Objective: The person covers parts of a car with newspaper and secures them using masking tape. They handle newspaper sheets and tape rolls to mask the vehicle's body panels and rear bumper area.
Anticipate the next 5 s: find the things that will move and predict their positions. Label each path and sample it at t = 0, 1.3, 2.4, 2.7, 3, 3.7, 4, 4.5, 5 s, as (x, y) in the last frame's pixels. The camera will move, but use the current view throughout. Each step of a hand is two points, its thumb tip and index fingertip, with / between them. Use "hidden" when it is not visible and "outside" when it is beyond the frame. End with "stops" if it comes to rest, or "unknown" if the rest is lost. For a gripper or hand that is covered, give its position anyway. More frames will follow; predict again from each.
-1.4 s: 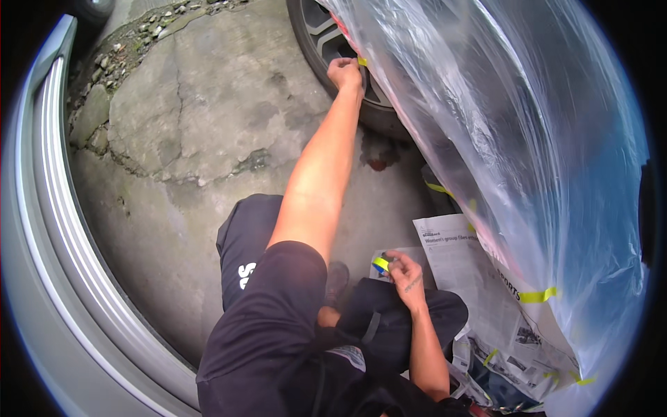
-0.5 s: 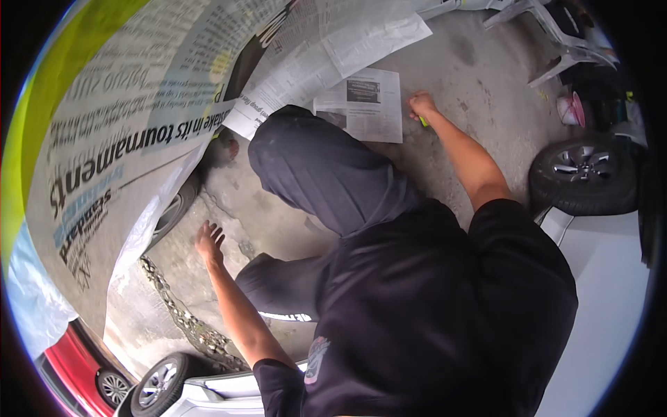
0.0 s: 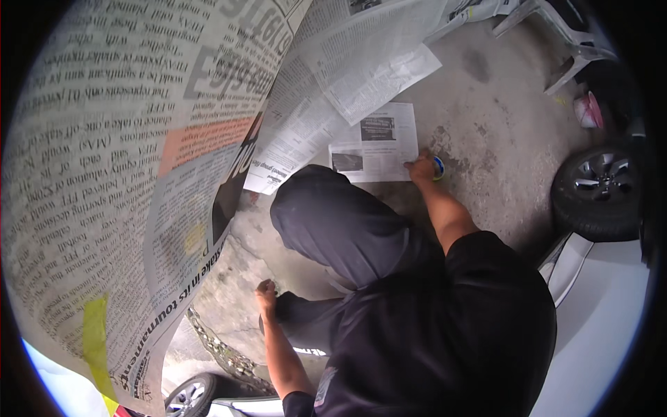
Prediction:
yellow masking tape roll: (437, 168) (409, 110) hidden hidden hidden hidden hidden hidden hidden
folded newspaper sheet: (375, 143) (376, 146) (512, 210) (545, 210) (621, 143) hidden hidden hidden (575, 23)
left hand: (271, 282)/(269, 279) (287, 263)/(285, 260) (328, 330)/(326, 311) (352, 340)/(348, 314) (417, 320)/(405, 290) unknown
right hand: (404, 164)/(418, 155) (391, 118)/(394, 113) (493, 207)/(495, 204) (524, 221)/(524, 219) (587, 162)/(584, 162) (626, 118)/(623, 122) unknown

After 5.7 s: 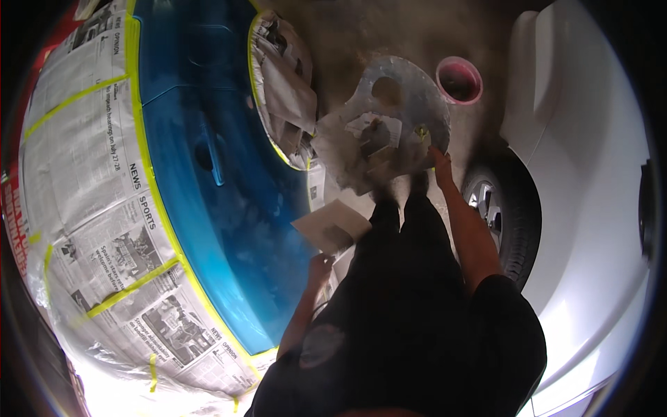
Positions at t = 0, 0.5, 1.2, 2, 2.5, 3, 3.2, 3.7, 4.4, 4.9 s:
yellow masking tape roll: (422, 132) (430, 128) (470, 81) (424, 87) (490, 141) (417, 141) (389, 149) (339, 169) (350, 185) (348, 181)
folded newspaper sheet: (331, 228) (327, 202) (337, 184) (327, 162) (354, 81) (386, 105) stops
gray plastic chair: (384, 125) (375, 103) (396, 69) (376, 68) (405, 81) stops
left hand: (334, 257)/(331, 257) (325, 231)/(324, 222) (335, 206)/(334, 206) (342, 190)/(343, 185) (386, 106)/(385, 98) (405, 142)/(405, 121) (376, 160)/(383, 142) (341, 191)/(337, 180) (350, 208)/(351, 198) (347, 203)/(345, 190)
right hand: (431, 150)/(427, 148) (419, 97)/(421, 102) (461, 44)/(455, 50) (419, 68)/(416, 68) (487, 119)/(484, 116) (432, 152)/(419, 133) (406, 156)/(388, 139) (367, 166)/(359, 155) (374, 179)/(375, 172) (371, 177)/(370, 167)

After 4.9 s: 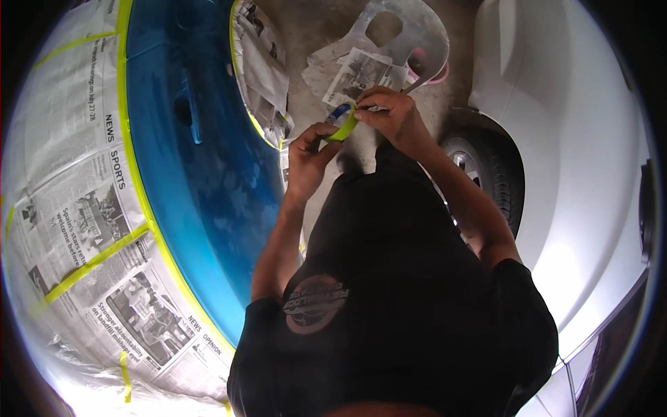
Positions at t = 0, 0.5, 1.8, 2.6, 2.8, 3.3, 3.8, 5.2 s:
yellow masking tape roll: (342, 122) (344, 127) (327, 130) (298, 131) (277, 125) (267, 127) (268, 125) (424, 98)
gray plastic chair: (380, 57) (380, 57) (380, 57) (380, 57) (380, 57) (380, 57) (380, 57) (393, 37)
left hand: (340, 146)/(338, 131) (313, 139)/(325, 125) (307, 113)/(307, 115) (254, 112)/(253, 105) (252, 119)/(253, 109) (255, 116)/(258, 107) (252, 113)/(250, 109) (314, 100)/(321, 109)
right hand: (365, 116)/(363, 107) (374, 105)/(365, 108) (318, 119)/(317, 124) (286, 116)/(287, 122) (266, 111)/(268, 116) (254, 112)/(254, 113) (262, 112)/(263, 112) (425, 90)/(430, 79)

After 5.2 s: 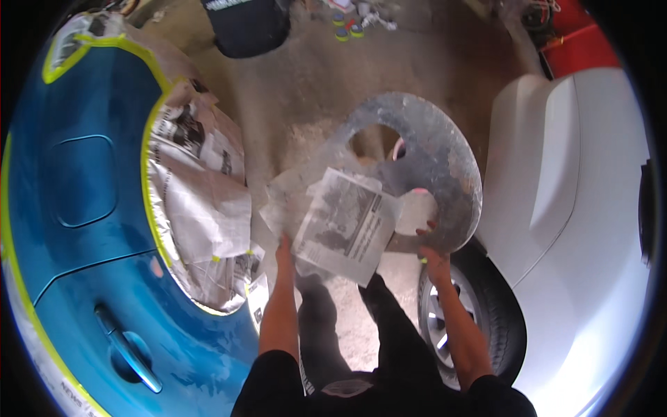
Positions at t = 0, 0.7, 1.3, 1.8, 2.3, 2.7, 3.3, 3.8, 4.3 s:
gray plastic chair: (391, 182) hidden hidden hidden hidden hidden outside outside hidden
left hand: (282, 235)/(291, 238) (88, 174)/(146, 140) unknown

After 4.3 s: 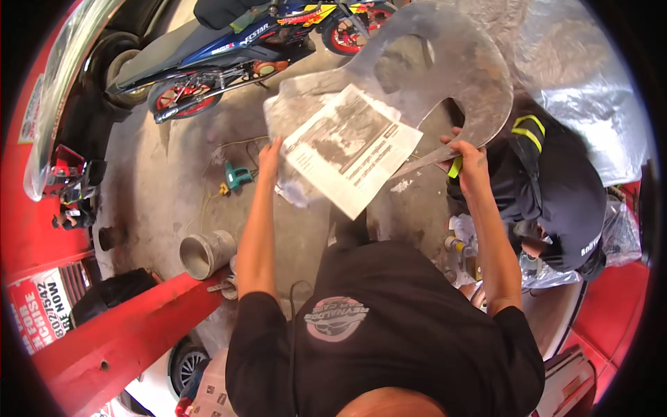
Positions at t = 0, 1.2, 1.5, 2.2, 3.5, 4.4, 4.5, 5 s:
yellow masking tape roll: (455, 167) (429, 110) (407, 117) (333, 143) hidden hidden hidden hidden
gray plastic chair: (401, 109) (392, 58) (384, 63) stops
left hand: (279, 138)/(279, 141) (359, 248)/(357, 249) (386, 251)/(386, 250) (359, 248)/(362, 242) (132, 416)/(137, 406) outside/(353, 385) (355, 395)/(358, 331) (310, 204)/(318, 205)
right hand: (455, 143)/(453, 131) (419, 94)/(421, 99) (410, 124)/(410, 126) (334, 151)/(327, 149) (368, 131)/(367, 133) (359, 146)/(354, 146) (361, 146)/(356, 147) (367, 152)/(366, 153)

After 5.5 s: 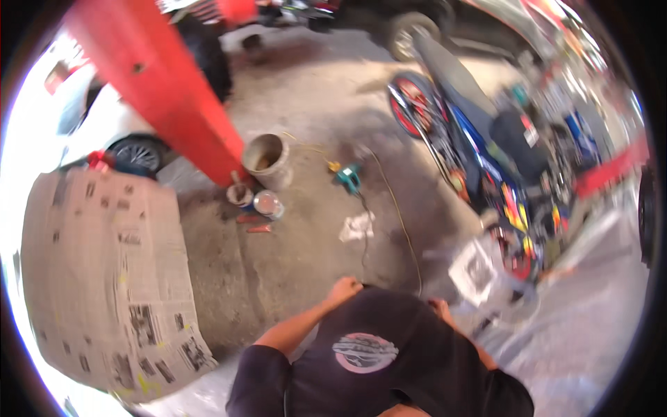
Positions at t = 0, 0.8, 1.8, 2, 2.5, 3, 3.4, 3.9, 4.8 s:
yellow masking tape roll: hidden (458, 291) (460, 269) (464, 237) (432, 199) (445, 181) (453, 169) (404, 194) (350, 183)
folded newspaper sheet: (473, 272) (473, 272) (448, 262) (446, 257) (409, 235) (393, 205) (393, 217) (360, 209) (324, 170)
left hand: (362, 287)/(356, 286) (326, 334)/(316, 330) (434, 276)/(441, 252) (430, 264)/(434, 243) (367, 235)/(376, 228) (349, 227)/(354, 227) (370, 215)/(373, 221) (396, 202)/(390, 203) (338, 174)/(333, 175)
right hand: (423, 304)/(424, 302) (445, 293)/(453, 282) (465, 280)/(459, 277) (471, 254)/(465, 252) (449, 213)/(438, 211) (434, 182)/(426, 172) (435, 182)/(433, 172) (396, 218)/(388, 204) (349, 180)/(339, 179)

